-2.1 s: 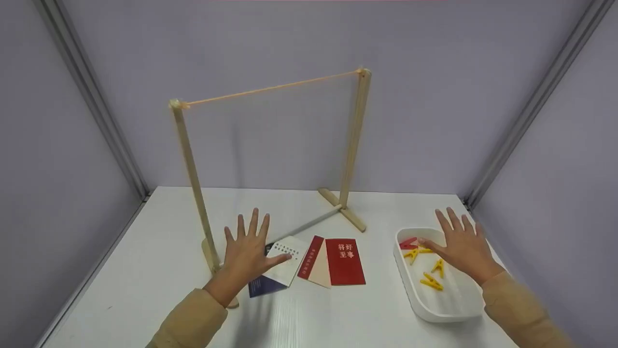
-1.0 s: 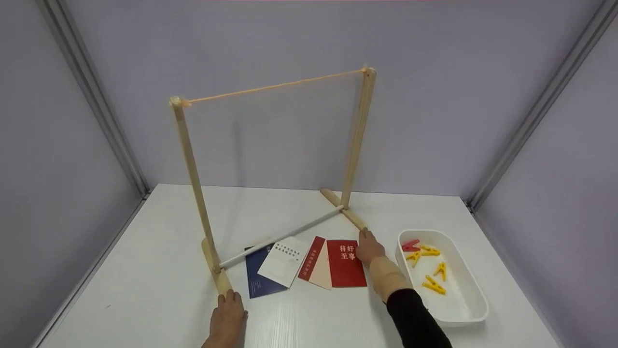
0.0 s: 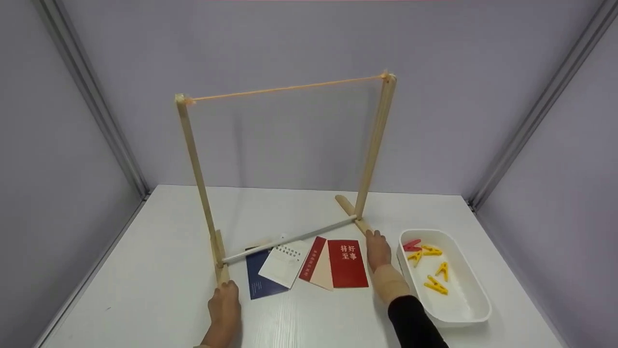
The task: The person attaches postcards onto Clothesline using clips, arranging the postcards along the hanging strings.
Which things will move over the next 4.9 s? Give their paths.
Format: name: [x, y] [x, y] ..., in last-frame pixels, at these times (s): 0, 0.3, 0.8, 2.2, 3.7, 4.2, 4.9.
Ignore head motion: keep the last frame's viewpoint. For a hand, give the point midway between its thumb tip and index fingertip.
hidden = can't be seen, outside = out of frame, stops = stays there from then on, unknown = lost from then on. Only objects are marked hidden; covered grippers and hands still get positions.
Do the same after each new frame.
wooden clothesline stand with orange string: [291, 239] [292, 238] [296, 236] [300, 237] [303, 242] stops
left hand: [228, 295] [230, 290] [229, 278] [228, 272] stops
right hand: [369, 239] [372, 243] [374, 248] [377, 256] [382, 271] [383, 273] [383, 276]

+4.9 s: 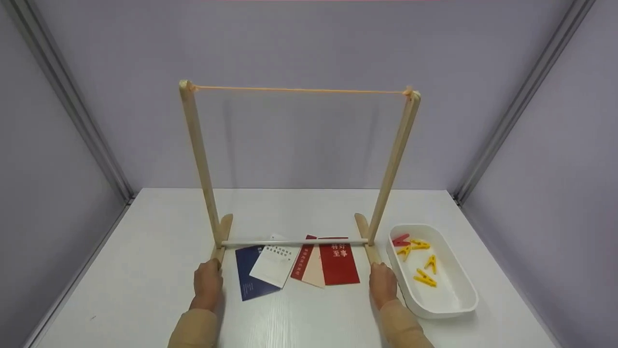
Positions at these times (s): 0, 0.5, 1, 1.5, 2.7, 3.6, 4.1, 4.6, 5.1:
white plastic clip tray: [431, 270] [431, 270] [431, 270] [431, 270] [420, 257] [413, 244] stops
left hand: [217, 270] [216, 271] [236, 260] [373, 266] [401, 274] [391, 261] stops
right hand: [374, 271] [374, 272] [377, 266] [491, 286] [462, 281] [450, 267] [448, 267] [441, 228] unknown

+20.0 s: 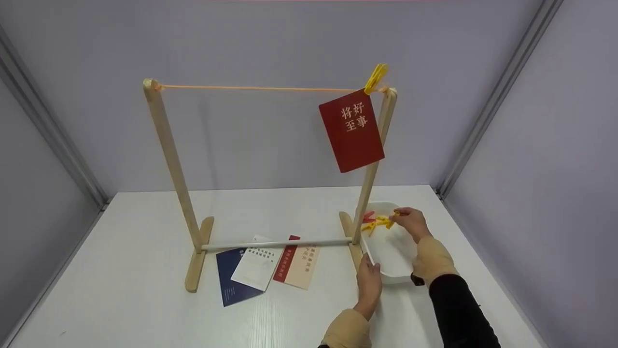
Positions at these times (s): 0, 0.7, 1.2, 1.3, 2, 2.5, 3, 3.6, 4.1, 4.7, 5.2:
beige postcard with red stripe: [296, 263] [296, 263] [296, 263] [296, 263] [300, 263] [307, 265] [311, 275] [306, 288] [304, 276] [303, 238] [304, 208]
yellow clothespin: [392, 219] [394, 220] [392, 229] [391, 232] [367, 254] [364, 261] [365, 262] [364, 264] [363, 262] [361, 235] [359, 216]
left hand: [371, 258] [371, 258] [365, 257] [359, 256] [307, 278] [307, 271] [293, 277] [291, 281] [289, 271] [287, 236] [288, 209]
right hand: [392, 213] [393, 214] [392, 223] [391, 225] [368, 248] [363, 255] [365, 256] [365, 258] [365, 255] [363, 230] [361, 210]

